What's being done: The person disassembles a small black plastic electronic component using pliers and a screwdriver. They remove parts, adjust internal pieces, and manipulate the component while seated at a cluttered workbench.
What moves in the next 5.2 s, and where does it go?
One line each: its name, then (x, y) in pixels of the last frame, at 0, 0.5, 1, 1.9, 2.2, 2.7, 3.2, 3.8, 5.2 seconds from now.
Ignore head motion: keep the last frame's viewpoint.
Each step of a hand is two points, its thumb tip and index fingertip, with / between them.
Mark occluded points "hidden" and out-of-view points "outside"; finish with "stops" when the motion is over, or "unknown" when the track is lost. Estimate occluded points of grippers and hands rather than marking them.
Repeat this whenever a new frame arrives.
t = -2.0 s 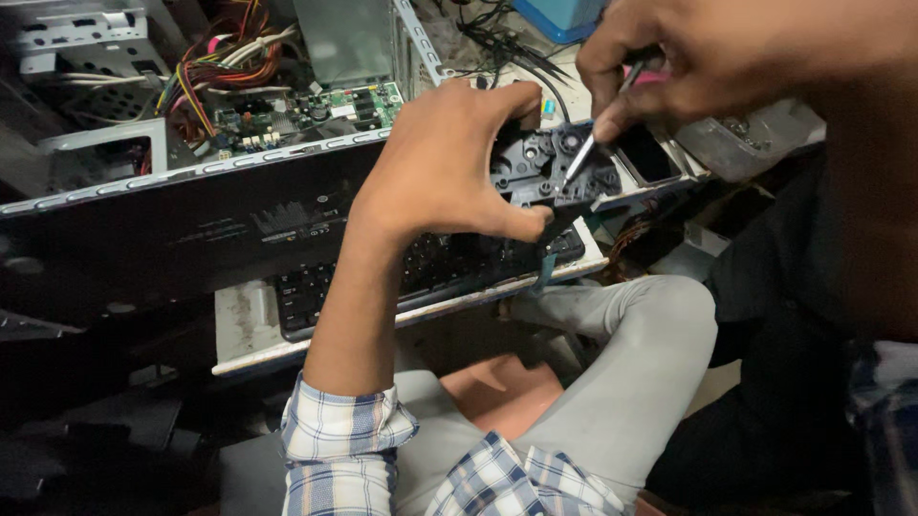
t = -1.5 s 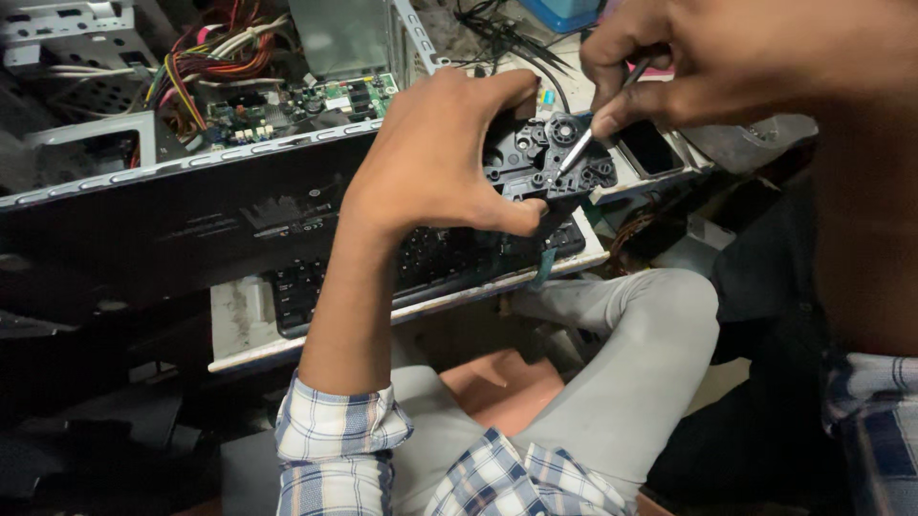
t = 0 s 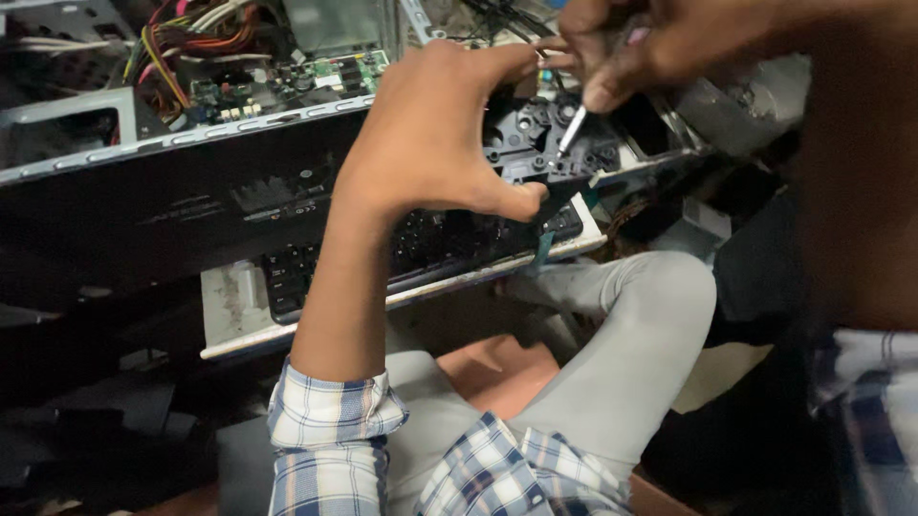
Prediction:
black toner cartridge: (541, 149) (536, 146) (548, 143) (556, 138) (552, 139) (553, 137) (562, 179) (585, 215) (586, 208)
long silver screwdriver: (600, 83) (606, 82) (651, 93) (795, 212) (776, 202) (756, 218) (747, 283) (720, 337) (630, 341)
left hand: (533, 187)/(526, 80) (528, 192)/(531, 75) (542, 201)/(520, 90) (567, 195)/(522, 96) (565, 193)/(524, 87) (562, 191)/(522, 79) (569, 228)/(530, 127) (596, 265)/(559, 179) (606, 249)/(571, 161)
right hand: (574, 103)/(571, 72) (589, 117)/(594, 83) (655, 104)/(653, 80) (741, 206)/(729, 185) (707, 186)/(721, 182) (670, 177)/(733, 195) (685, 231)/(735, 249) (688, 296)/(729, 306) (607, 308)/(677, 343)

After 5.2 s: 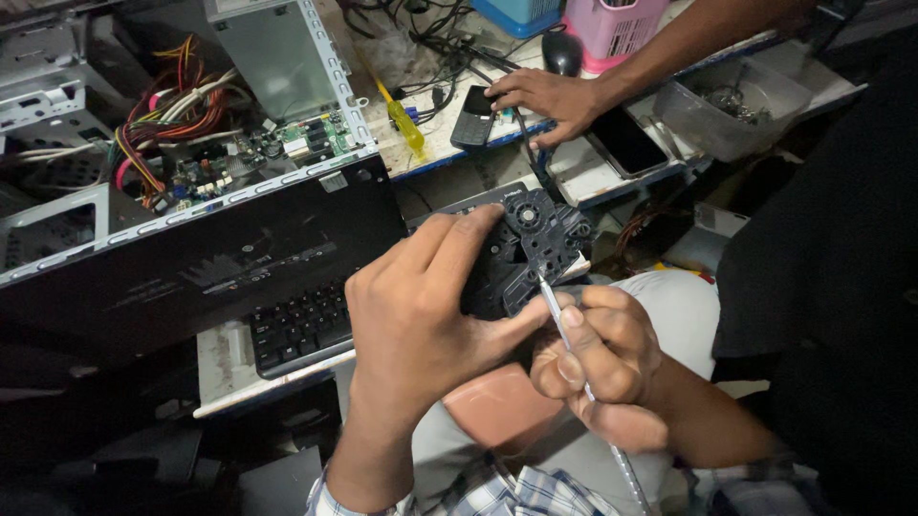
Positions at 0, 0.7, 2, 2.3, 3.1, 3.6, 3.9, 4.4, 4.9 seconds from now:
black toner cartridge: (521, 254) (544, 230) (501, 257) (517, 256) (516, 255) (513, 243) stops
long silver screwdriver: (588, 387) (590, 396) (624, 378) (636, 378) (600, 385) (553, 395) (515, 408) (505, 401) (645, 389)
left hand: (551, 291)/(496, 210) (550, 297)/(549, 251) (534, 290)/(458, 208) (556, 300)/(483, 209) (570, 290)/(482, 214) (560, 266)/(473, 198) (561, 269)/(473, 196) (556, 262)/(474, 192) (558, 271)/(478, 197)
right hand: (570, 348)/(627, 391) (559, 339)/(587, 380) (714, 463)/(623, 419) (711, 471)/(651, 435) (587, 450)/(624, 449) (516, 465)/(545, 438) (468, 463)/(506, 431) (481, 502)/(522, 418) (734, 505)/(627, 417)

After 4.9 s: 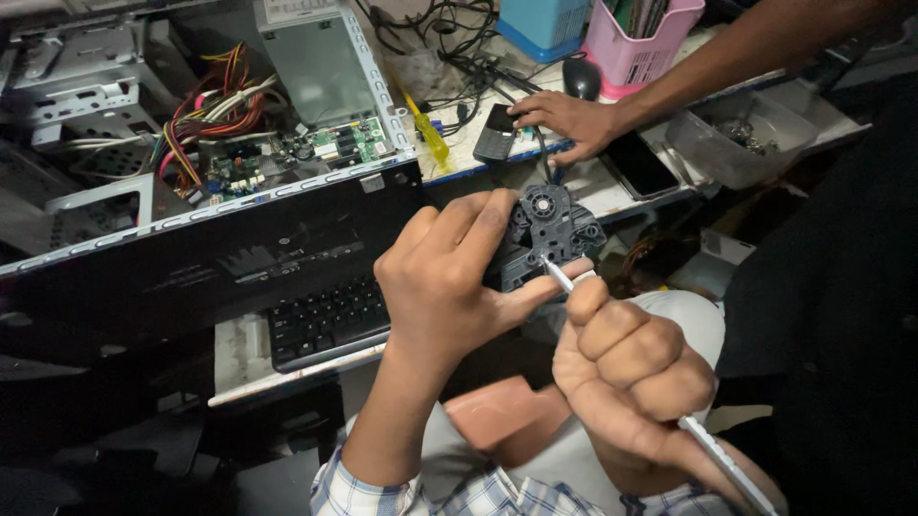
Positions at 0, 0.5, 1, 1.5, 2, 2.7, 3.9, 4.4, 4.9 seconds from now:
black toner cartridge: (539, 236) (535, 242) (538, 238) (543, 240) (556, 244) (553, 239) (543, 242) (531, 223) (512, 229)
long silver screwdriver: (648, 380) (558, 387) (513, 379) (524, 384) (515, 394) (529, 381) (615, 378) (560, 354) (690, 321)
left hand: (573, 265)/(504, 193) (575, 266)/(499, 197) (575, 262)/(501, 195) (581, 264)/(504, 193) (514, 248)/(519, 204) (536, 252)/(511, 197) (580, 261)/(497, 205) (559, 257)/(516, 216) (573, 267)/(524, 227)
right hand: (728, 486)/(631, 406) (526, 448)/(552, 422) (478, 451)/(523, 408) (489, 482)/(528, 412) (476, 465)/(512, 409) (476, 412)/(523, 410) (589, 413)/(617, 403) (540, 410)/(551, 378) (646, 316)/(665, 294)

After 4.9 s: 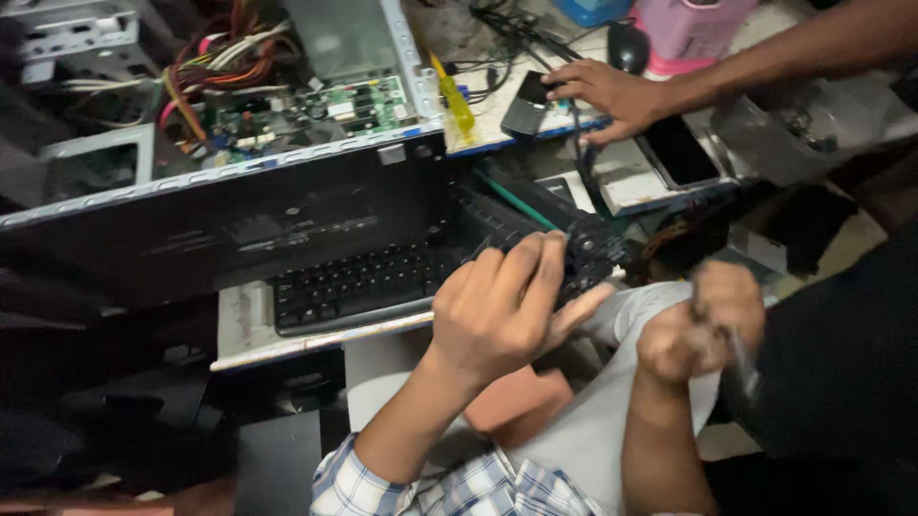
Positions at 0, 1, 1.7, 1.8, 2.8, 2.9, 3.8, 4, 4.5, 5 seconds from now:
black toner cartridge: (538, 229) (577, 294) (610, 200) (628, 202) (632, 241) (632, 241) (640, 251) stops
long silver screwdriver: (724, 341) (691, 296) (680, 242) (834, 236) (744, 417) (748, 420) (704, 421) (641, 424) (875, 356) (683, 453)
left hand: (603, 276)/(552, 229) (674, 393)/(634, 321) (652, 243)/(604, 149) (651, 242)/(630, 128) (647, 299)/(602, 187) (647, 299)/(602, 189) (669, 298)/(605, 197) (665, 289)/(609, 199) (661, 301)/(611, 200) (638, 282)/(607, 199)
right hand: (676, 331)/(698, 308) (643, 300)/(640, 297) (654, 229)/(673, 229) (869, 295)/(774, 265) (781, 502)/(741, 438) (777, 491)/(744, 439) outside/(687, 461) outside/(626, 473) (844, 394)/(724, 365) outside/(668, 477)

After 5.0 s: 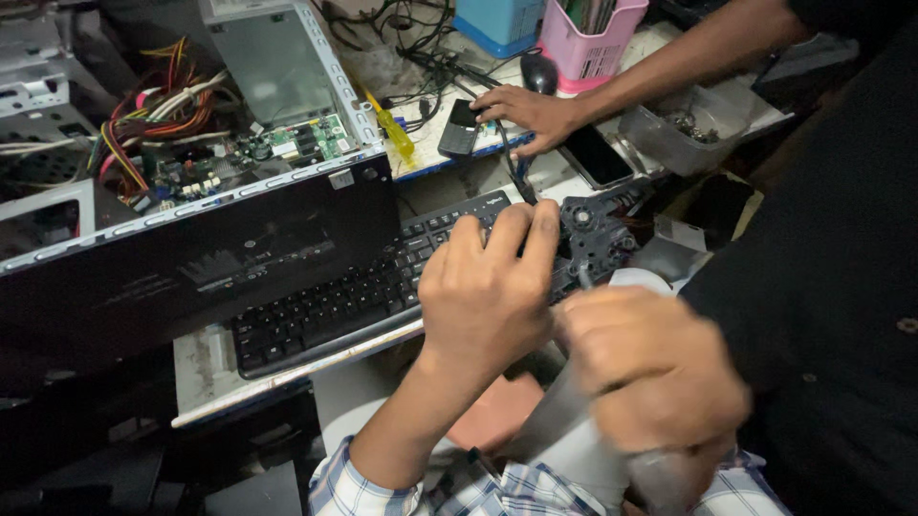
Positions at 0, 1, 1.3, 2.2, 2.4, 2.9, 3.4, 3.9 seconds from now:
long silver screwdriver: (625, 394) (539, 393) (554, 390) (698, 395) (631, 391) (557, 386) (623, 388) (736, 364)
left hand: (581, 267)/(544, 198) (534, 241)/(546, 208) (553, 251)/(547, 209) (611, 284)/(548, 206) (603, 276)/(543, 206) (614, 268)/(540, 202) (605, 279)/(547, 204) (604, 291)/(549, 205)
right hand: (652, 447)/(620, 422) (494, 415)/(522, 440) (508, 425)/(531, 442) (645, 429)/(684, 441) (606, 475)/(639, 461) (541, 478)/(543, 431) (598, 459)/(616, 450) (864, 444)/(754, 400)

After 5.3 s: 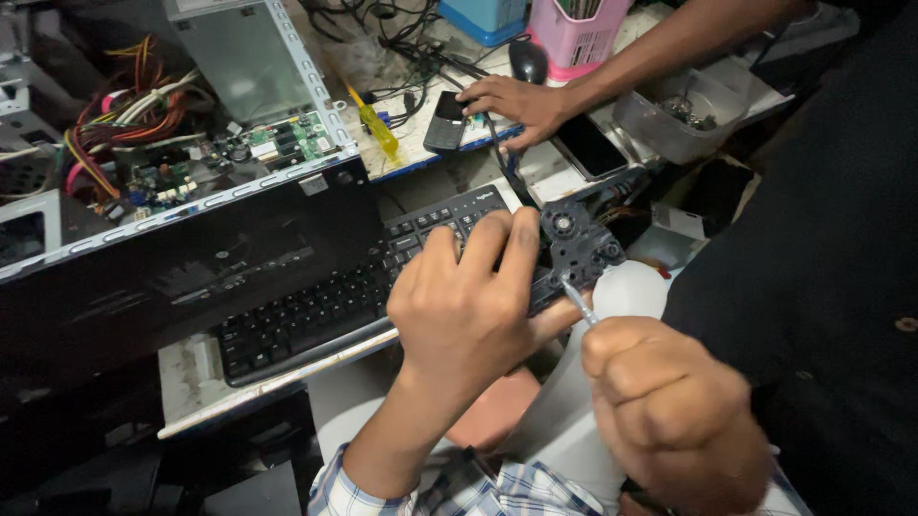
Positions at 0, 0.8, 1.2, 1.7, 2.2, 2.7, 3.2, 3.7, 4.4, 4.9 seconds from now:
long silver screwdriver: (653, 394) (549, 394) (558, 405) (496, 393) (531, 393) (682, 399) (655, 388) (547, 394) (626, 403) (737, 313)
left hand: (580, 287)/(525, 206) (594, 274)/(519, 200) (594, 276)/(523, 201) (515, 248)/(521, 199) (514, 230)/(523, 206) (575, 286)/(528, 207) (592, 281)/(520, 209) (590, 267)/(524, 202) (589, 286)/(526, 200) (598, 287)/(527, 204)
right hand: (577, 431)/(646, 438) (530, 452)/(534, 439) (524, 471)/(538, 457) (476, 413)/(494, 392) (474, 407)/(522, 437) (651, 447)/(658, 426) (611, 440)/(637, 438) (509, 430)/(532, 430) (533, 426)/(606, 440) (884, 370)/(756, 341)

